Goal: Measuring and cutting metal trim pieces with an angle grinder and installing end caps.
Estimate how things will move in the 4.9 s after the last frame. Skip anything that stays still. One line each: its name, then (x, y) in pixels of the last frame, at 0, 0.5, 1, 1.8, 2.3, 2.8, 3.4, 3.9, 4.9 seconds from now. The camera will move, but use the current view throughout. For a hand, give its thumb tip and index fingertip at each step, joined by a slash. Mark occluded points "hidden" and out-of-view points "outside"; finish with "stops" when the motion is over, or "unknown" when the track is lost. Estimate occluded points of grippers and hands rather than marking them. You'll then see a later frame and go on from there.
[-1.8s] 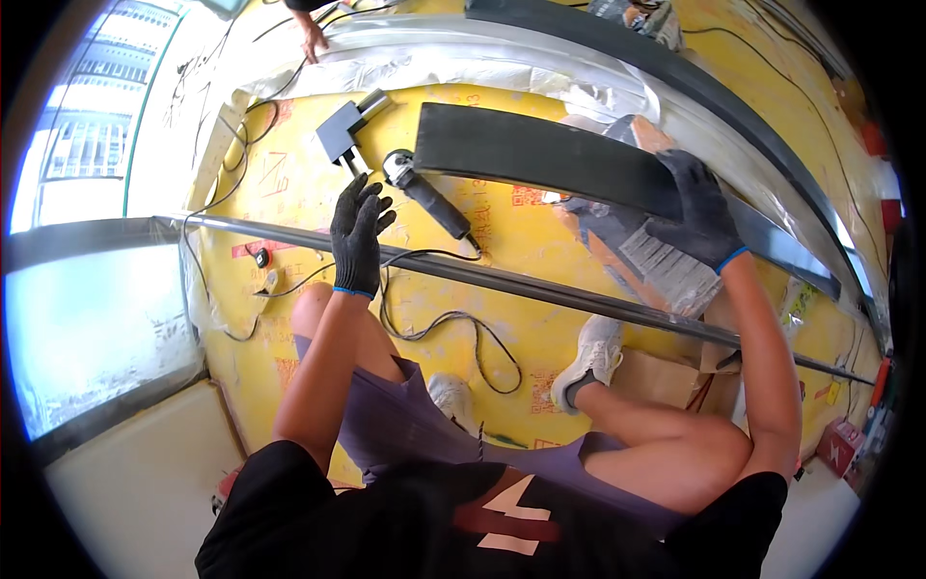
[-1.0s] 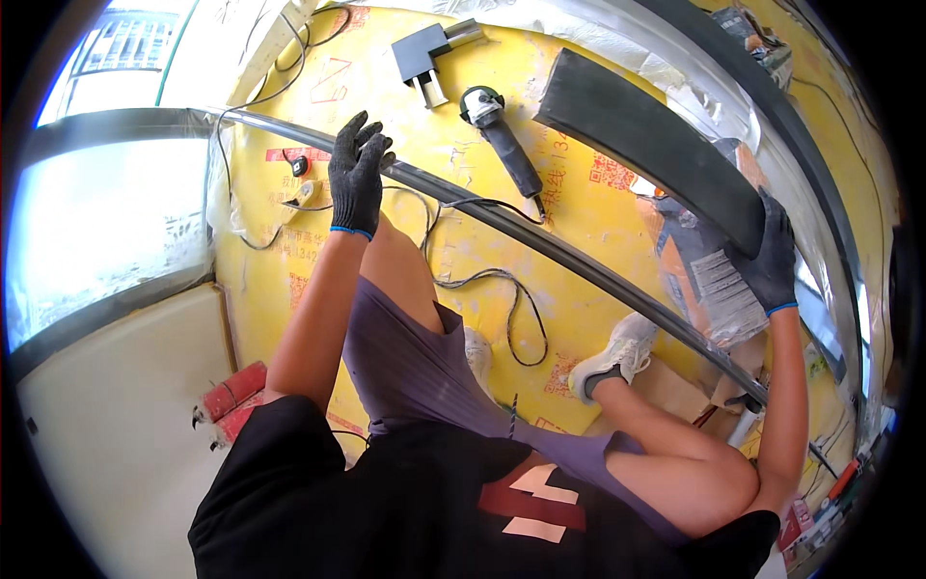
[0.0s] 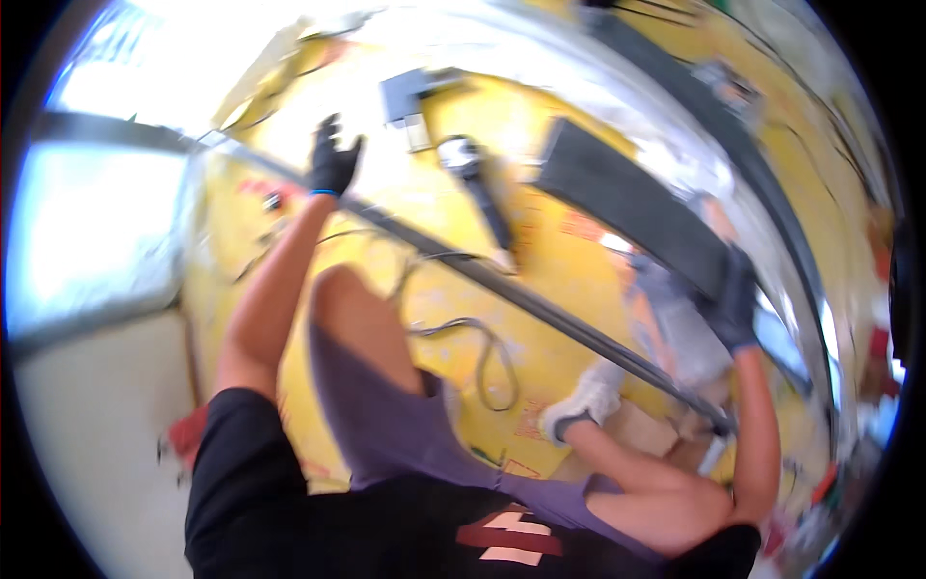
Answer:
black and orange tape measure: (272, 201) (272, 201) (272, 201) (272, 201) (272, 205) (248, 228) (602, 354) (419, 207) (478, 222)
dark gray metal trim piece: (709, 265) (697, 277) (685, 249) (695, 253) stops
left hand: (361, 136)/(334, 114) (423, 140)/(406, 143) (365, 66)/(368, 62) (221, 241)/(204, 239) (286, 200)/(280, 195) (233, 206)/(254, 189) (600, 401)/(666, 326) (447, 228)/(448, 226) (484, 222)/(482, 226)
right hand: (698, 289)/(728, 242) (696, 297)/(727, 248) (712, 296)/(755, 259) (559, 415)/(556, 369) (617, 479)/(623, 436) (795, 388)/(799, 373) (610, 388)/(615, 372) (770, 416)/(773, 398) (741, 345)/(729, 341)

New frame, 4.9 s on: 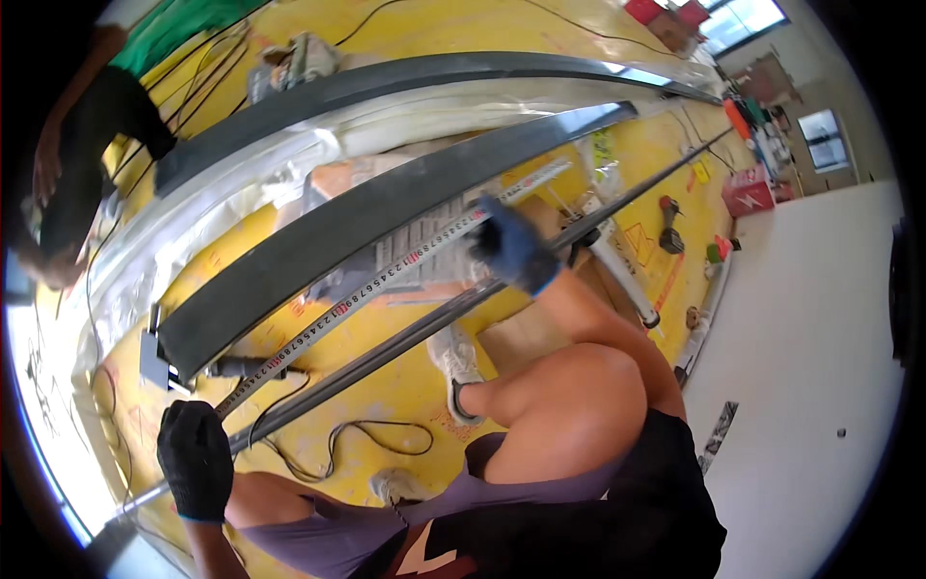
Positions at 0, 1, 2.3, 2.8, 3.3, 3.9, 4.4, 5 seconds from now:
black and orange tape measure: (203, 424) (128, 422) (266, 289) (215, 321) (198, 335) (191, 334) (192, 335) (186, 341)
left hand: (206, 419)/(208, 422) (130, 405)/(129, 418) (275, 272)/(263, 277) (208, 315)/(204, 314) (187, 334)/(182, 329) stops
right hand: (492, 200)/(483, 210) (601, 122)/(591, 121) (554, 134)/(552, 140) (555, 132)/(557, 136) (555, 126)/(558, 127) (432, 150)/(433, 141) (360, 219)/(359, 209) (329, 250)/(331, 218)

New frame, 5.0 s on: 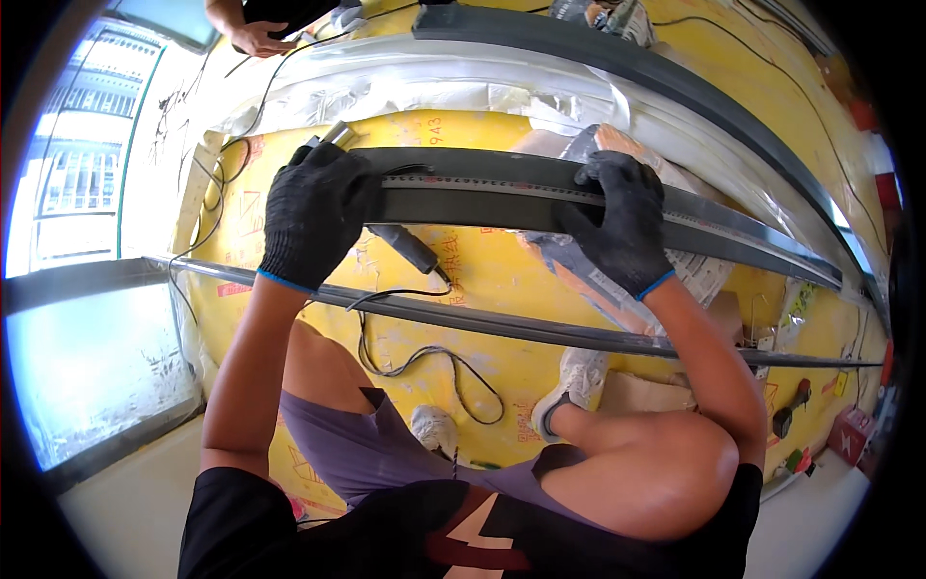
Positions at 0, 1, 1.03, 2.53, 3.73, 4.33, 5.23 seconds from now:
black and orange tape measure: (357, 182) (363, 176) (362, 177) (338, 184) (227, 278) (251, 327) (320, 363)
left hand: (370, 183)/(366, 172) (366, 178)/(362, 171) (367, 178)/(363, 170) (357, 181)/(353, 173) (248, 278)/(242, 280) (274, 323)/(269, 321) (335, 354)/(327, 359)
right hand: (569, 208)/(590, 181) (587, 192)/(592, 190) (587, 192)/(593, 191) (583, 195)/(585, 191) (681, 284)/(691, 271) (645, 319)/(648, 310) (516, 299)/(500, 254)

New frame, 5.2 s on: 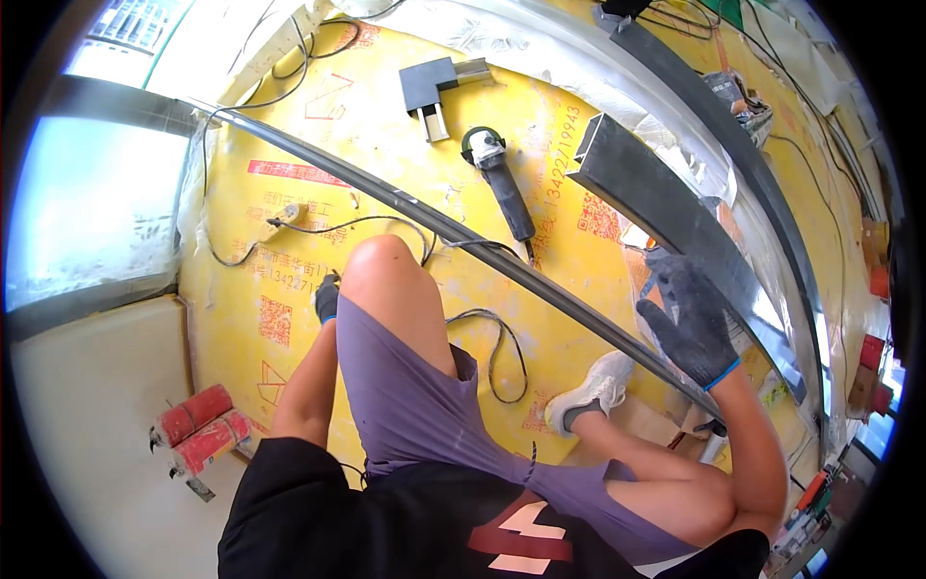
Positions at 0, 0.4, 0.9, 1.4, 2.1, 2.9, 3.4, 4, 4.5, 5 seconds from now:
black and orange tape measure: (331, 282) hidden hidden hidden hidden (411, 359) stops
corded angle grinder: (502, 184) (489, 185) (472, 157) (791, 254) (700, 427) (694, 361) (694, 360) (681, 359) (678, 359) (687, 368)
dark gray metal trim piece: (709, 243) (709, 243) (709, 243) (709, 243) (716, 256) (734, 281) (727, 274) (733, 279) (743, 290) (745, 289)
left hand: (355, 278)/(340, 280) (310, 241)/(297, 231) (346, 190)/(346, 160) (562, 394)/(571, 388) (584, 134)/(551, 93) (596, 148)/(614, 110) (560, 149)/(532, 109) (555, 137)/(550, 133) (618, 207)/(676, 192) (639, 234)/(679, 204)
right hand: (648, 306)/(656, 265) (479, 206)/(503, 187) (459, 165)/(480, 144) (868, 200)/(793, 150) (716, 430)/(705, 396) (699, 353)/(688, 333) (702, 361)/(684, 336) (696, 350)/(674, 337) (692, 351)/(671, 331) (702, 362)/(679, 342)

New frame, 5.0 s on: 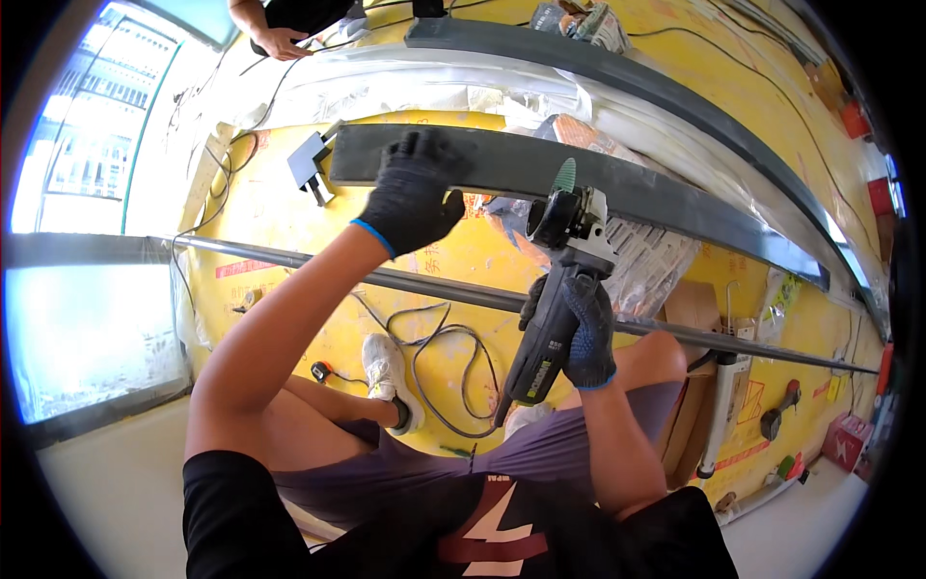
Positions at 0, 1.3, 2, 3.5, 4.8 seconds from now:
corded angle grinder: (561, 297) (514, 282) (537, 281) (477, 288) (481, 291)
dark gray metal trim piece: (600, 179) (541, 155) (541, 155) (531, 158) hidden
left hand: (449, 196)/(469, 148) (481, 402)/(490, 349) (466, 381)/(468, 331) (461, 249)/(424, 136) unknown
right hand: (576, 283)/(552, 275) (544, 291)/(521, 264) (523, 287)/(529, 272) (464, 285)/(478, 270) (465, 285)/(477, 272)

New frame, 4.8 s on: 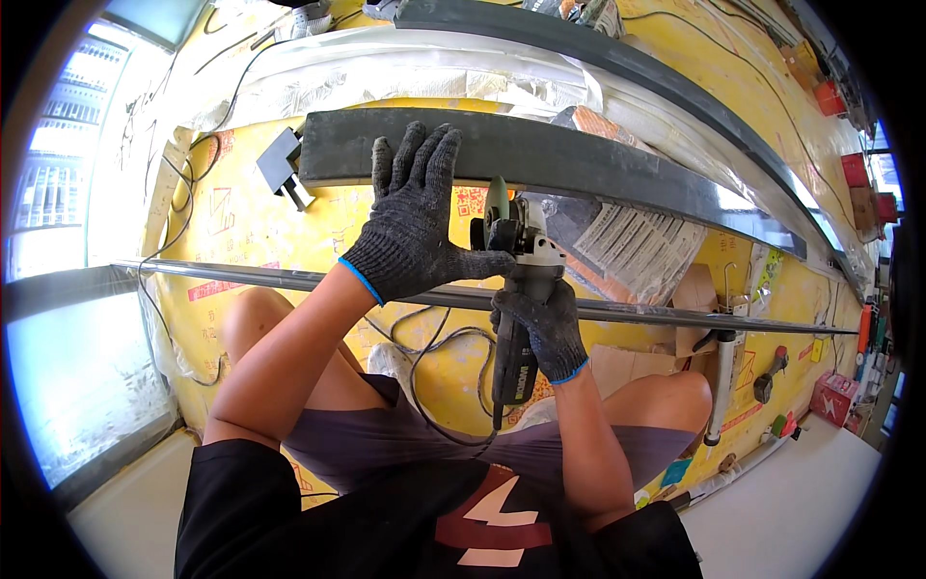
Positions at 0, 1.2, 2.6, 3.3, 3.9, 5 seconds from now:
corded angle grinder: (518, 301) (540, 292) (522, 293) stops
dark gray metal trim piece: hidden (538, 156) (592, 165) stops
right hand: (502, 298)/(508, 280) (537, 275)/(539, 269) (505, 291)/(511, 277) (507, 287)/(511, 272) (505, 286)/(506, 273) (504, 288)/(504, 273)

